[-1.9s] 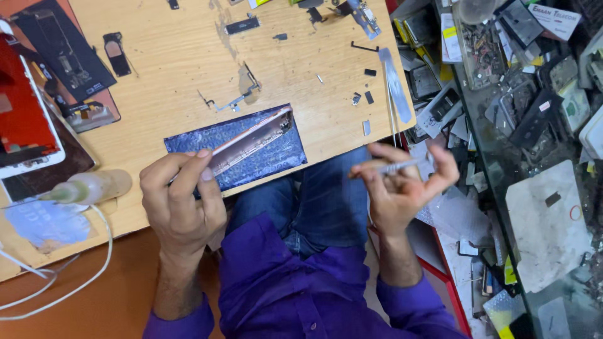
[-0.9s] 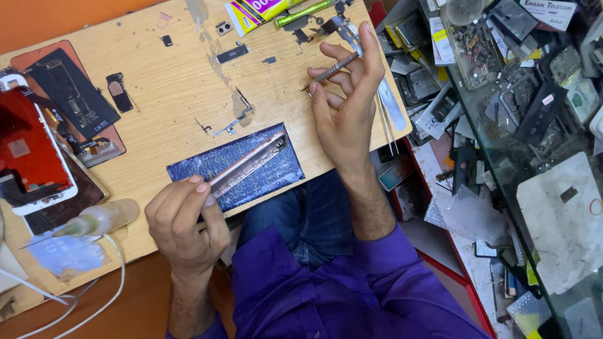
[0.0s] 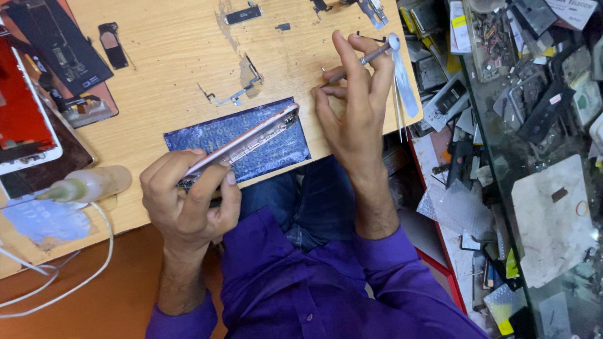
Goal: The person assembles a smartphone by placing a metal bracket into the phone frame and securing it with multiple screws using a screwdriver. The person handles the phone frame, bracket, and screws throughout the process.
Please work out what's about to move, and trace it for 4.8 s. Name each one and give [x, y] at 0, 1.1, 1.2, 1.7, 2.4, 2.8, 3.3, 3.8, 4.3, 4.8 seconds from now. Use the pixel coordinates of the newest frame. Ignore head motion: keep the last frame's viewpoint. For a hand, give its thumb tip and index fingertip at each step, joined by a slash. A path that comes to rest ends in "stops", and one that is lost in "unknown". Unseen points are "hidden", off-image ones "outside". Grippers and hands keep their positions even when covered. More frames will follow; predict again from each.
rose-gold phone frame: [239, 144] [239, 142] [239, 144] [237, 146] [242, 145] [243, 145] [248, 142] [249, 143] [231, 151] [216, 167]
silver precision screwdriver: [356, 65] [370, 81] [356, 101] [289, 139] [290, 147] [298, 139] [281, 140] [270, 143] [236, 152] hidden
left hand: [226, 169]/[224, 165] [228, 169]/[225, 167] [232, 169]/[226, 168] [238, 170]/[221, 166] [240, 168]/[224, 166] [227, 175]/[223, 163] [225, 177]/[227, 162] [229, 177]/[230, 164] [229, 178]/[227, 167] [223, 194]/[229, 177]
right hand: [319, 90]/[339, 42] [344, 94]/[388, 58] [333, 109]/[405, 78] [263, 159]/[346, 107] [265, 161]/[340, 130] [274, 151]/[345, 127] [268, 147]/[318, 122] [260, 151]/[298, 130] [232, 154]/[223, 149] [224, 154]/[225, 146]

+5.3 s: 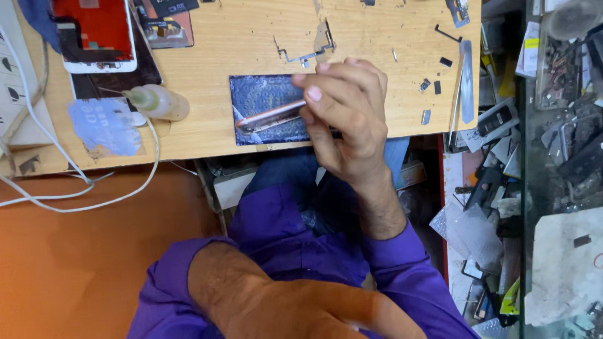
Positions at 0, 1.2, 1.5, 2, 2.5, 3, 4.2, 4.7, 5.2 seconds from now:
rose-gold phone frame: [292, 110] [297, 119] [297, 113] [292, 106] [297, 100] [294, 101] [306, 103] stops
silver precision screwdriver: hidden hidden hidden hidden [460, 76] [433, 60] [359, 119] [358, 121] [365, 115]
left hand: outside outside [284, 200]/[254, 173] [267, 122]/[255, 105] [262, 116]/[248, 103] [258, 119]/[264, 108] [295, 130]/[286, 123] [292, 132]/[284, 124] [285, 136]/[279, 118]
right hand: [297, 104]/[313, 96] [288, 109]/[312, 104] [295, 110]/[315, 97] [291, 108]/[309, 93] [458, 73]/[522, 55] [407, 65]/[468, 40] [333, 125]/[425, 109] [332, 126]/[420, 114] [337, 121]/[422, 110]

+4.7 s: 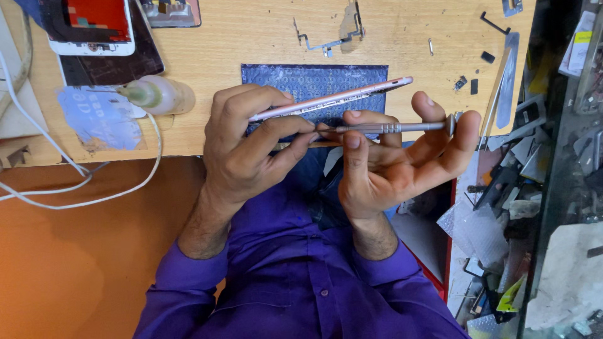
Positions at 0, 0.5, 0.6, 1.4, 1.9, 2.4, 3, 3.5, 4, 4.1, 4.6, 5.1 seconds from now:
rose-gold phone frame: [330, 101] [330, 99] [330, 101] [333, 97] [334, 97] [333, 97] [330, 98] [300, 105] stops
silver precision screwdriver: [388, 128] [397, 121] [383, 116] [352, 111] [352, 111] [352, 110] [329, 107] [313, 105] hidden hidden hidden hidden
left hand: [310, 132]/[305, 125] [303, 136]/[301, 120] [297, 129]/[298, 115] [286, 117]/[293, 93] [285, 119]/[291, 97] [285, 121]/[293, 95] [282, 121]/[291, 97] [280, 126]/[281, 93] [281, 128]/[268, 91] [280, 128]/[269, 89] [275, 132]/[279, 88] [270, 139]/[280, 91]
right hand: [357, 129]/[465, 130] [363, 124]/[467, 125] [352, 119]/[450, 116] [331, 115]/[399, 111] [331, 115]/[400, 108] [333, 116]/[403, 108] [318, 108]/[335, 109] [298, 109]/[306, 103] [296, 103]/[315, 92] [296, 102]/[311, 91] [305, 99]/[320, 93] [301, 99]/[317, 89]

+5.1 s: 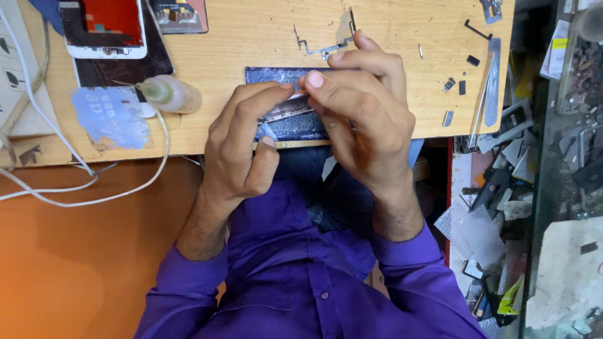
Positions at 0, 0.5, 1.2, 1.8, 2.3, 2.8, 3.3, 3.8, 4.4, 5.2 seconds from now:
rose-gold phone frame: [300, 104] [331, 97] [329, 101] [311, 114] [318, 96] [324, 98] [325, 98] [327, 99] [332, 104] [345, 104]
silver precision screwdriver: hidden [468, 109] [476, 36] [438, 120] [311, 128] [305, 130] [314, 139] [314, 139] [436, 181] [506, 75]
left hand: [270, 137]/[279, 90] [280, 125]/[281, 95] [282, 132]/[281, 93] [260, 109]/[270, 91] [258, 135]/[279, 80] [257, 154]/[289, 78] [263, 152]/[287, 80] [264, 152]/[290, 79] [284, 115]/[294, 91] [295, 117]/[303, 97]
right hand: [299, 96]/[314, 84] [464, 96]/[488, 73] [430, 53]/[438, 53] [391, 101]/[389, 105] [289, 128]/[289, 117] [295, 134]/[280, 119] [293, 138]/[282, 125] [291, 140]/[280, 124] [429, 176]/[444, 161] [465, 78]/[582, 81]

